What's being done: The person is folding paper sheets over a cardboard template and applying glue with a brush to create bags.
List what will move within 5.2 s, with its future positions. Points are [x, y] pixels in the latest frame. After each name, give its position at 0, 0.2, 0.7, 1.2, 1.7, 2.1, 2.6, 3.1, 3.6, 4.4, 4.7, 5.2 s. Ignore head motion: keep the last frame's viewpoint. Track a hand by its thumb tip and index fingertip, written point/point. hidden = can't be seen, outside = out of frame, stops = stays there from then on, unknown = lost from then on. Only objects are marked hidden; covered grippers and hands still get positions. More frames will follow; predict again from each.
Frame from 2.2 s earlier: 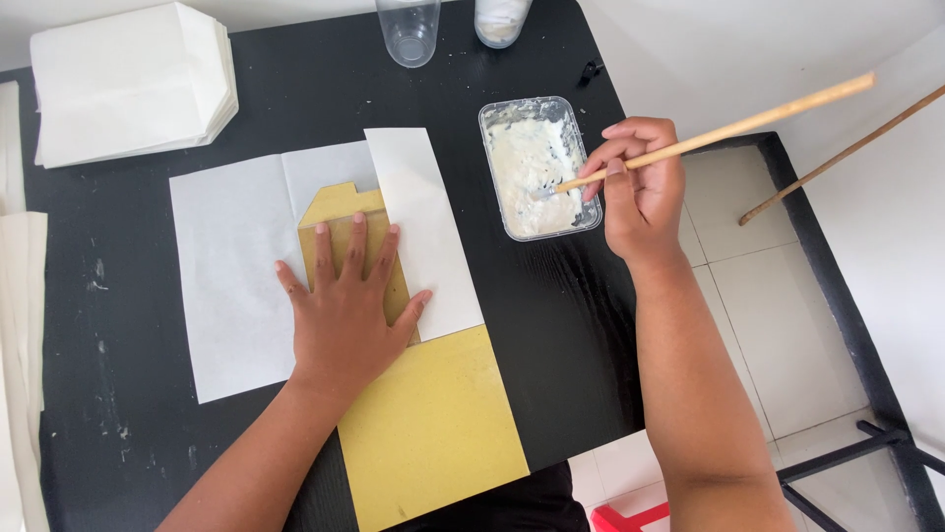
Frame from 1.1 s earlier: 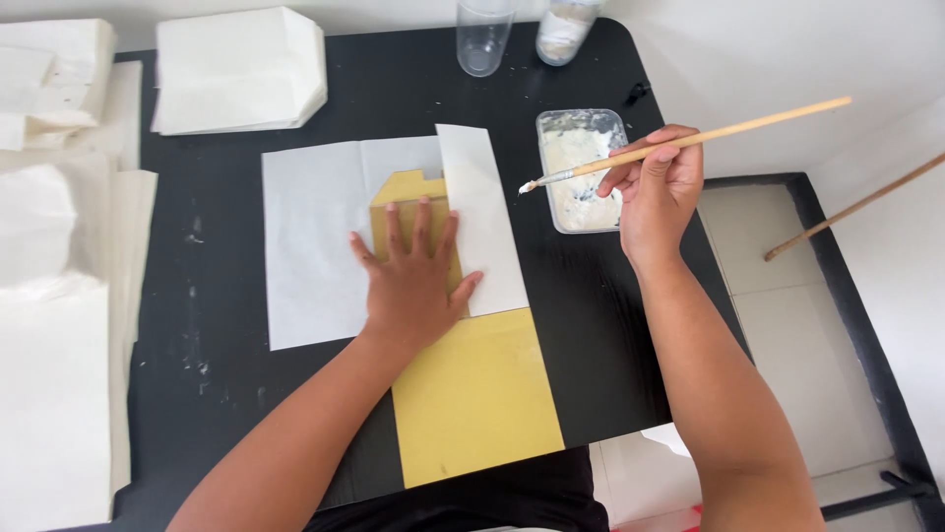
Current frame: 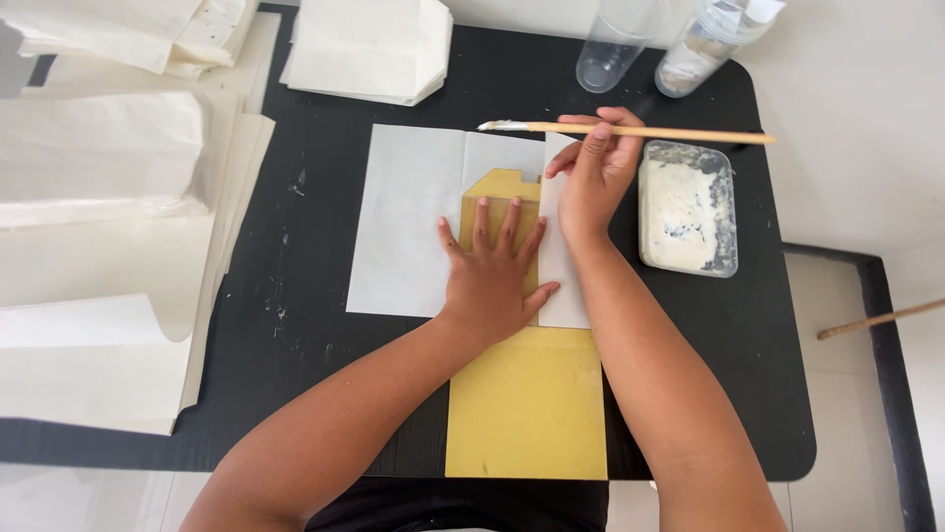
long wooden glue brush: [628, 132] [632, 134] [638, 131] [531, 169] [494, 215] [491, 228] [487, 235] [475, 240] [483, 234] [489, 237] [483, 236] [495, 207]
left hand: [557, 285]/[541, 225] [555, 280]/[529, 223] [386, 190]/[395, 164] [387, 198]/[390, 173] [377, 193]/[381, 169] [380, 191]/[382, 169] [380, 190]/[382, 170] [379, 191]/[379, 170] [378, 191]/[382, 173] [379, 191]/[380, 171] [380, 191]/[382, 171] [374, 185]/[381, 173]
right hand: [612, 128]/[605, 115] [615, 128]/[611, 116] [615, 126]/[610, 114] [475, 175]/[496, 160] [421, 249]/[429, 217] [417, 260]/[418, 229] [414, 263]/[414, 236] [410, 281]/[407, 257] [415, 270]/[414, 252] [418, 271]/[415, 255] [415, 269]/[414, 252] [423, 231]/[429, 220]

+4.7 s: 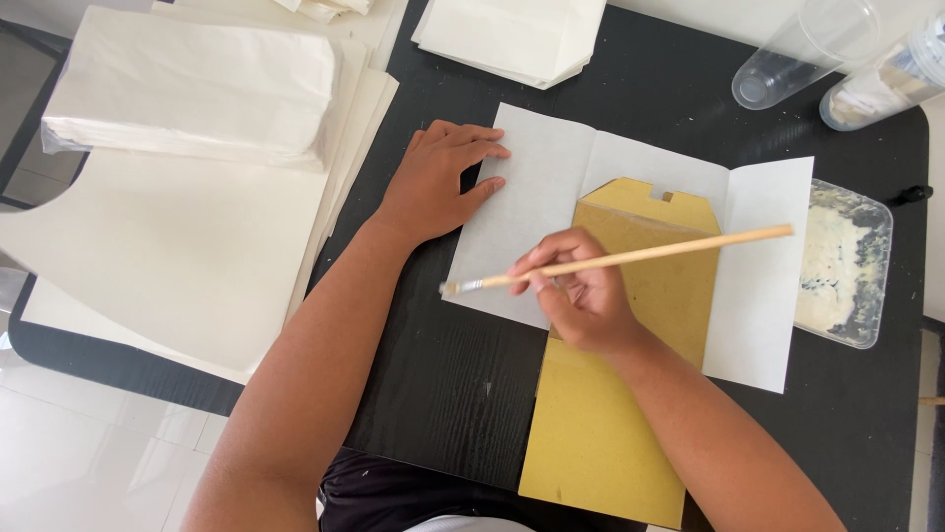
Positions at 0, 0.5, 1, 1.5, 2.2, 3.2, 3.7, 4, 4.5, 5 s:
long wooden glue brush: [617, 259] [639, 230] [622, 258] [623, 265] [627, 217] [606, 264] [623, 261] [715, 285] outside outside
right hand: [532, 277]/[535, 259] [549, 239]/[557, 227] [533, 272]/[539, 259] [537, 270]/[540, 264] [550, 230]/[557, 220] [527, 288]/[528, 280] [535, 277]/[537, 268] [597, 266]/[601, 232] outside [937, 295]/outside

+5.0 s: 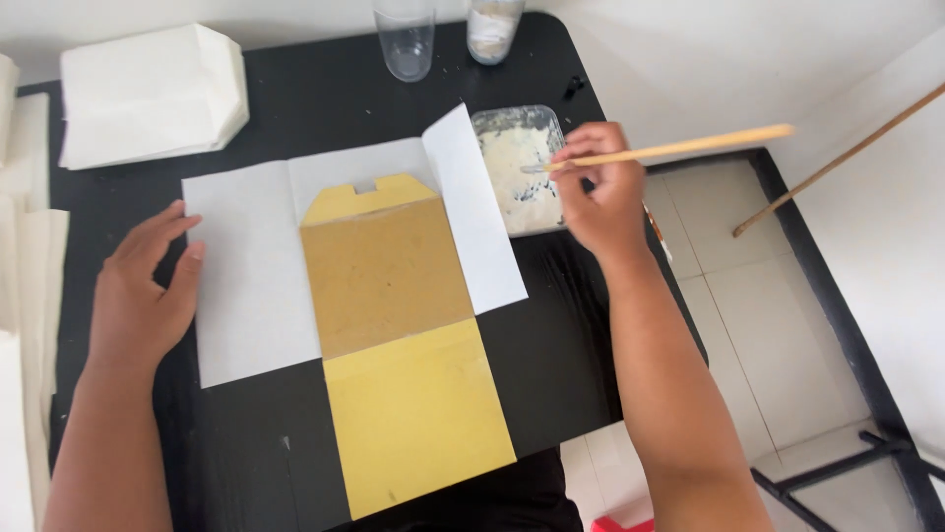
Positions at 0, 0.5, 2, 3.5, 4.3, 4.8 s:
long wooden glue brush: [657, 151] [665, 140] [654, 139] [649, 151] [484, 236] [429, 260]
left hand: [200, 246]/[199, 220] [373, 319]/[384, 280] [369, 317]/[380, 279] [367, 317]/[380, 280] [366, 321]/[377, 288] [401, 362]/[408, 301]
right hand: [563, 162]/[565, 143] [571, 166]/[565, 153] [567, 174]/[556, 156] [612, 124]/[592, 117] [445, 238]/[434, 206] [392, 258]/[372, 225]

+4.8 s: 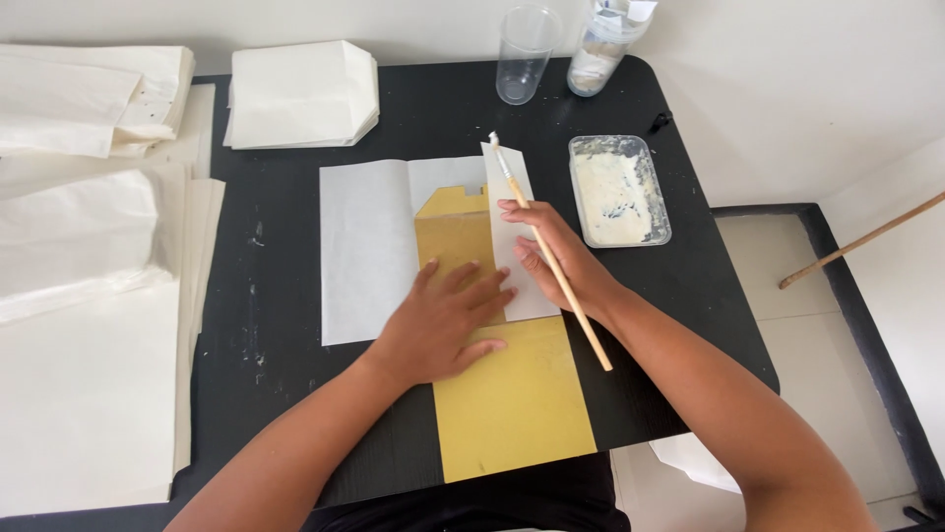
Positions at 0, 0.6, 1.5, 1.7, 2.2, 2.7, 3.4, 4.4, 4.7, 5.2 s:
long wooden glue brush: [548, 254] [504, 124] [363, 117] [362, 117] [357, 124] [370, 112] [357, 129] [362, 120] [354, 134] [372, 109]
creased white paper sheet: [402, 242] [379, 237] stops
left hand: [504, 345]/[510, 293] [503, 348]/[508, 299] [483, 310]/[441, 255] [485, 312]/[437, 252] stops
right hand: [516, 249]/[501, 219] [433, 160]/[417, 159] [328, 193]/[329, 183] [325, 199]/[324, 188] [324, 210]/[322, 197] [327, 195]/[327, 180] [325, 217]/[319, 205] [325, 207]/[321, 197] [319, 226]/[316, 218] [325, 192]/[324, 178]

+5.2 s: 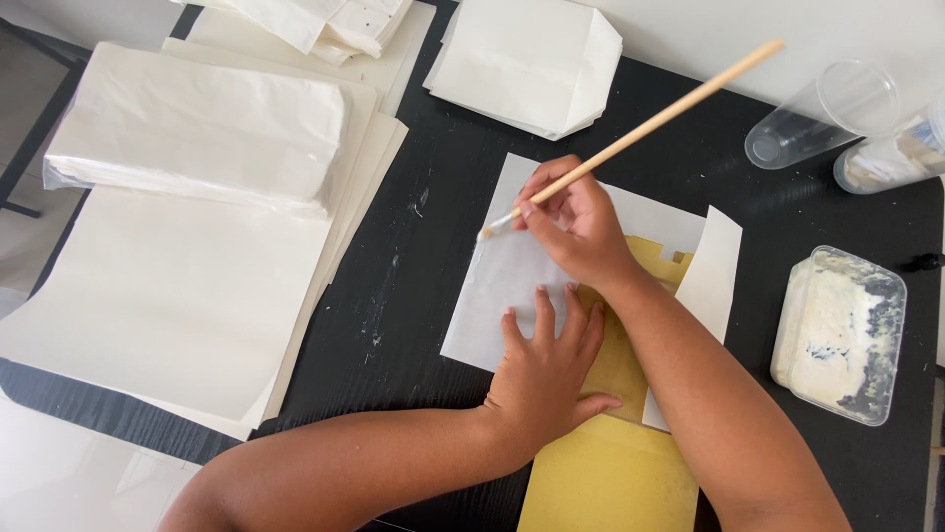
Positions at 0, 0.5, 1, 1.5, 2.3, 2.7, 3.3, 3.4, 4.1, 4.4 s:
long wooden glue brush: [631, 139] [663, 140] [646, 140] [645, 160] [662, 159] [640, 166] [644, 163] [633, 152] [635, 151] [630, 166]
right hand: [522, 206]/[528, 191] [539, 186]/[544, 178] [529, 198]/[535, 190] [538, 204]/[552, 196] [549, 185]/[559, 181] [548, 202]/[560, 205] [547, 191]/[552, 184] [543, 192]/[538, 180] [535, 195]/[535, 205] [523, 220]/[519, 226]

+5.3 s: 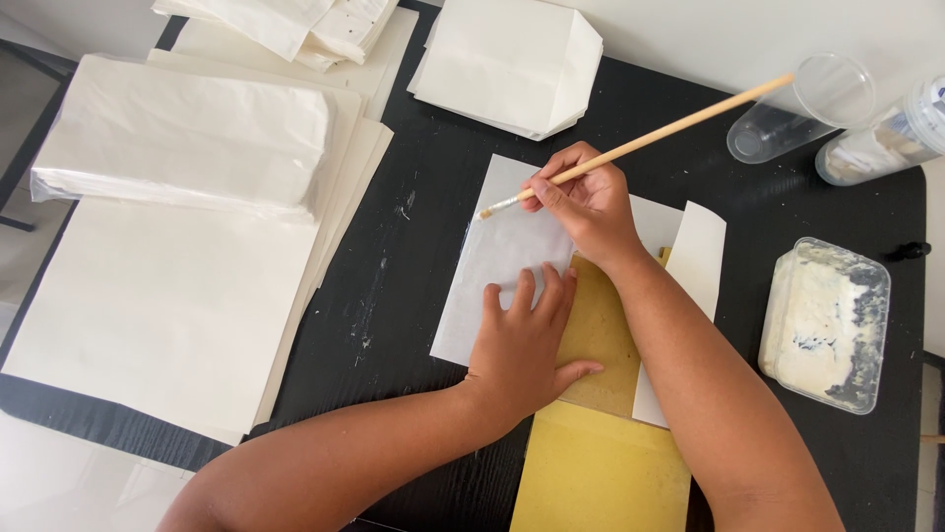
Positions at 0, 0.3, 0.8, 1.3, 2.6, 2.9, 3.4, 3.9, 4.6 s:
long wooden glue brush: [635, 145] [653, 143] [625, 156] [611, 152] [603, 175] [650, 160] [652, 131] [649, 145] [641, 142]
right hand: [535, 182]/[545, 179] [540, 164]/[550, 164] [527, 202]/[540, 197] [516, 208]/[521, 207] [513, 233]/[511, 219] [538, 179]/[544, 166] [545, 155]/[551, 157] [545, 175]/[558, 161] [532, 182]/[542, 179]

